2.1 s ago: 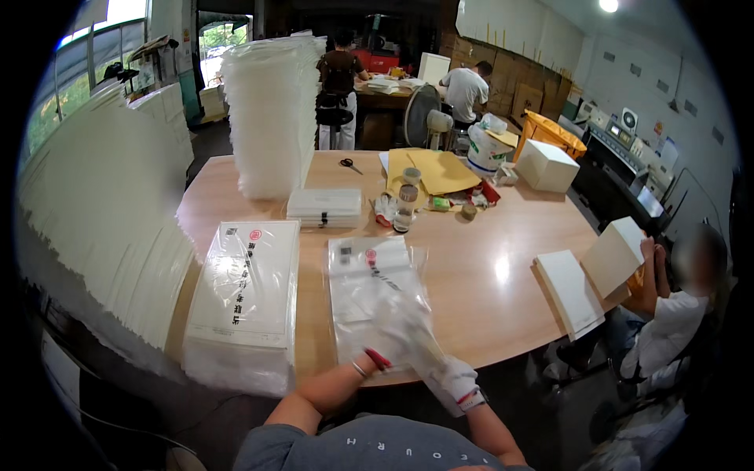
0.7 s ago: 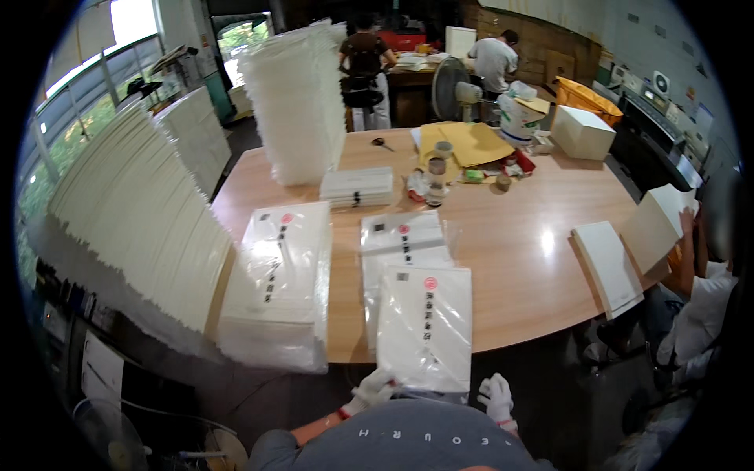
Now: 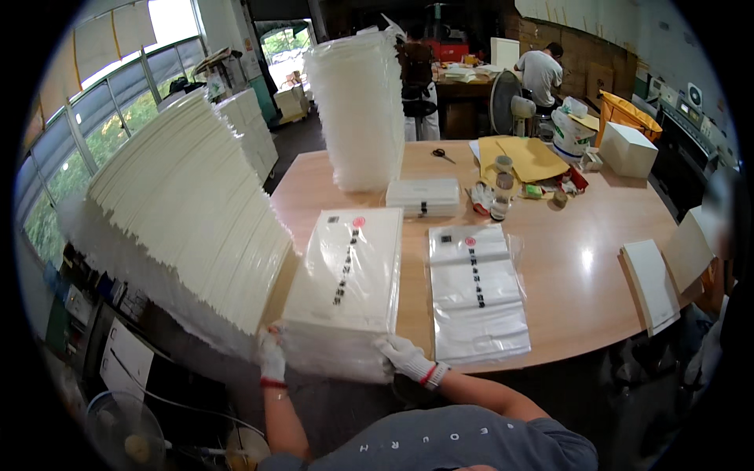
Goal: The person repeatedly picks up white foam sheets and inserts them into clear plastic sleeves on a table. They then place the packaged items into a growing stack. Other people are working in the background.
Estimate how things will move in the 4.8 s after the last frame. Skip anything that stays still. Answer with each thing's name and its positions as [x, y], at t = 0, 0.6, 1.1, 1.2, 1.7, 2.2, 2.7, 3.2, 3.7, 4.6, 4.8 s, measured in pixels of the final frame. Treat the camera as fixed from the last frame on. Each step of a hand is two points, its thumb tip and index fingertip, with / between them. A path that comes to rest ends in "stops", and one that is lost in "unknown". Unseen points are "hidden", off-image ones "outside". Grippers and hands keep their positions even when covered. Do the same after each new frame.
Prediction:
stack of white sheets: [650, 285] [650, 285] [650, 285] [650, 285] [650, 285] [650, 285] [650, 285] [637, 293] [623, 302] [594, 306] [594, 306]
left hand: [273, 334]/[271, 332] [303, 304]/[296, 305] [269, 301]/[280, 299] [285, 323]/[279, 309] [430, 368]/[442, 374] [562, 358]/[557, 343] [550, 369]/[551, 344] [549, 378]/[549, 351] [560, 363]/[561, 344] [476, 348]/[475, 349] [480, 334]/[477, 334]
right hand: [379, 343]/[379, 351] [399, 289]/[385, 301] [382, 304]/[393, 295] [371, 311]/[389, 293] [511, 361]/[501, 358] [643, 335]/[638, 332] [690, 279]/[691, 272] [663, 261]/[665, 266] [649, 267]/[649, 279] [544, 349]/[540, 345] [495, 337]/[491, 339]

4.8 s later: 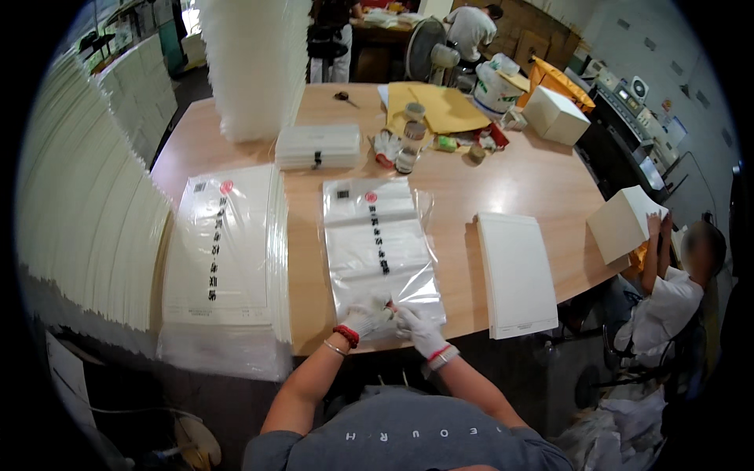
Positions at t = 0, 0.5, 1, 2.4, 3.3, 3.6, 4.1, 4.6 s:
clear printed plastic sleeve: [381, 257] [386, 258] [410, 263] [400, 261] [407, 318] [406, 318] [299, 267] [220, 248]
white sheet: [516, 271] [516, 271] [521, 275] [419, 311] [406, 322] [407, 311] [299, 252] [221, 245]
left hand: [390, 306]/[386, 304] [409, 259]/[410, 247] [427, 336]/[432, 320] [454, 313]/[461, 296] [363, 371]/[359, 370] [353, 388]/[353, 387] [250, 394]/[258, 387] [231, 361]/[233, 355]
right hand: [407, 310]/[403, 311] [391, 286]/[391, 278] [499, 333]/[509, 318] [442, 327]/[448, 321] [451, 379]/[450, 358] [455, 386]/[452, 374] [368, 337]/[356, 330] [335, 362]/[328, 355]

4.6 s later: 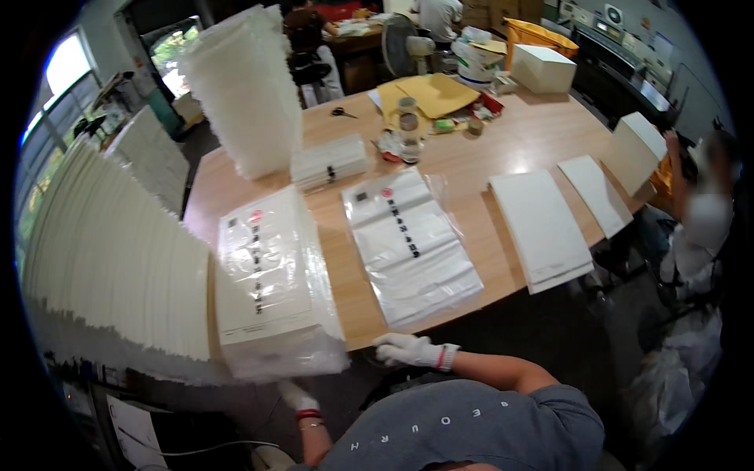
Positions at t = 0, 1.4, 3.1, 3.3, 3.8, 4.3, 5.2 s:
clear printed plastic sleeve: [410, 247] [411, 227] [420, 247] [412, 244] [433, 234] [426, 238] [438, 294]
white sheet: [540, 226] [540, 226] [519, 267] [500, 275] [450, 281] [439, 298] [437, 291]
left hand: [293, 373]/[294, 368] [401, 258]/[399, 259] [498, 337]/[502, 304] [435, 269]/[422, 240] [463, 281]/[466, 265] [397, 288]/[392, 279] [417, 364]/[418, 363]
right hand: [386, 349]/[380, 344] [444, 272]/[449, 269] [502, 307]/[506, 297] [505, 318]/[508, 306] [483, 273]/[497, 259] [475, 277]/[477, 253] [489, 334]/[481, 328]

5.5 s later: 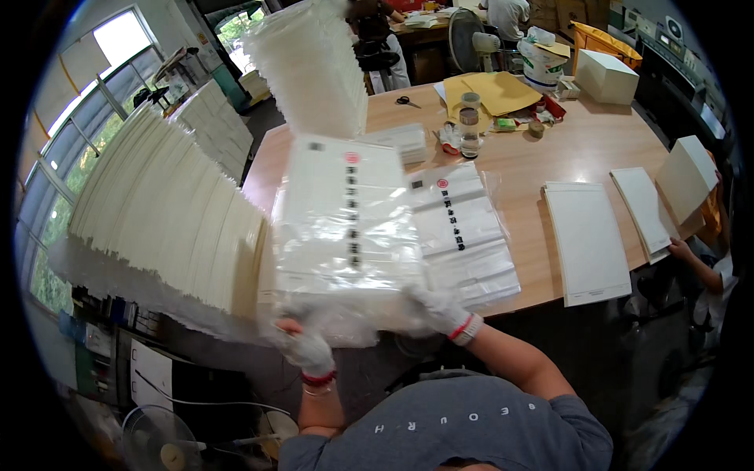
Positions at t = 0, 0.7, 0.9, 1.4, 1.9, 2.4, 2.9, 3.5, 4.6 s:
clear printed plastic sleeve: [350, 230] [306, 238] stops
white sheet: [350, 218] [306, 236] stops
white sheet: [586, 238] [586, 238] [586, 238] [586, 238] [586, 238] [588, 237] [555, 293] [518, 278] [472, 285]
left hand: [299, 324]/[304, 323] [457, 320]/[459, 310] [471, 296]/[471, 287] [456, 271]/[454, 275] [468, 215]/[463, 212] [485, 274]/[489, 261] [520, 319]/[525, 309] [473, 249]/[463, 221] [433, 291]/[429, 283]
right hand: [412, 293]/[405, 288] [481, 329]/[477, 327] [510, 326]/[505, 324] [470, 273]/[470, 276] [455, 261]/[455, 246] [567, 300]/[576, 281] [556, 328]/[550, 322] [531, 326]/[532, 312] [513, 290]/[519, 263]

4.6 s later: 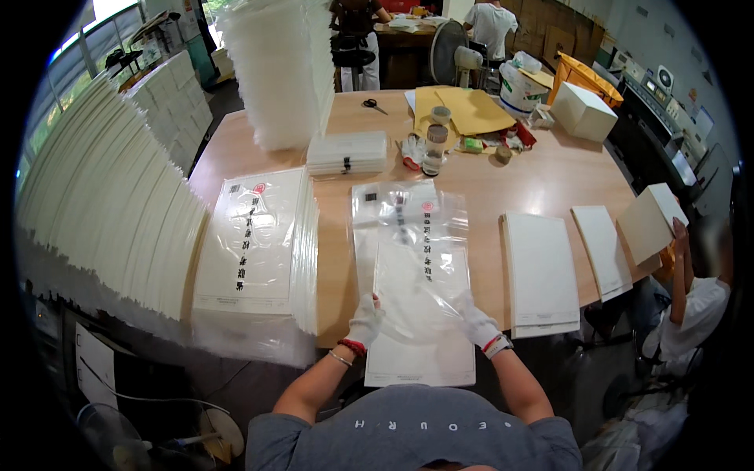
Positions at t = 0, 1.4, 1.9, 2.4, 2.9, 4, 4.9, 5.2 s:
clear printed plastic sleeve: [418, 257] [251, 247] [247, 242] stops
white sheet: [419, 309] [252, 241] stops
clear printed plastic sleeve: hidden [408, 262] [410, 257] [412, 251] [417, 249] [412, 263] [420, 260] [412, 244]
white sheet: [540, 271] [540, 271] [540, 271] [540, 271] [540, 271] [494, 331] [428, 304] [421, 303]
left hand: [379, 310]/[376, 301] [208, 338]/[206, 329] [415, 320]/[420, 310] [402, 292]/[401, 296] [425, 249]/[423, 244] [463, 349]/[468, 337] [447, 308]/[453, 286] [392, 281]/[393, 267]
right hand: [462, 318]/[470, 292] [302, 340]/[300, 341] [453, 353]/[450, 349] [420, 298]/[417, 301] [405, 287]/[407, 270] [530, 348]/[518, 346] [456, 302]/[468, 293] [463, 273]/[466, 271]

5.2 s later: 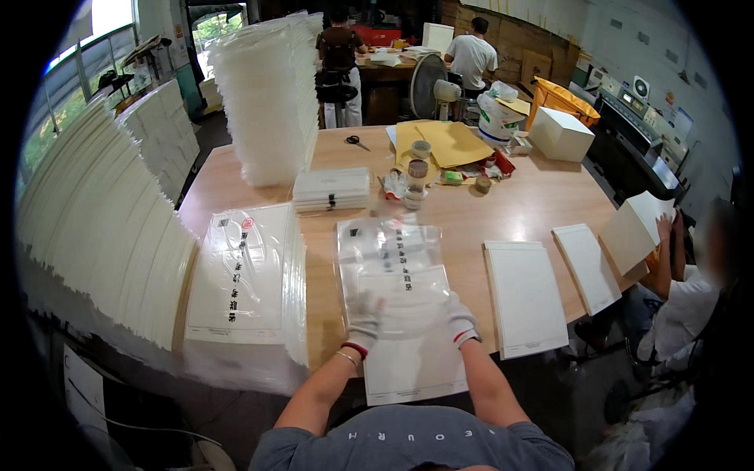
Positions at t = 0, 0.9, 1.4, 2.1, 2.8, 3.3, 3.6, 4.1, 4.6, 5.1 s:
clear printed plastic sleeve: [398, 277] [405, 339] [276, 279] [244, 273] stops
white sheet: [410, 333] [404, 333] [277, 267] [245, 271] stops
white sheet: [525, 294] [525, 294] [525, 294] [525, 294] [525, 294] [525, 294] [525, 294] [528, 297] [527, 302] [488, 347]
left hand: [381, 313]/[381, 300] [361, 411]/[363, 410] [211, 363]/[215, 359] [398, 368]/[399, 361] [401, 348]/[401, 347] [383, 290]/[382, 293] [404, 275]/[405, 272] [409, 319]/[411, 302] [472, 371]/[477, 369] [456, 391]/[457, 361]
right hand: [449, 301]/[452, 299] [462, 409]/[464, 390] [338, 346]/[331, 344] [427, 383]/[423, 379] [435, 365]/[430, 362] [424, 324]/[433, 318] [394, 314]/[402, 302] [501, 357]/[514, 335] [517, 345]/[517, 344] [489, 368]/[482, 363]

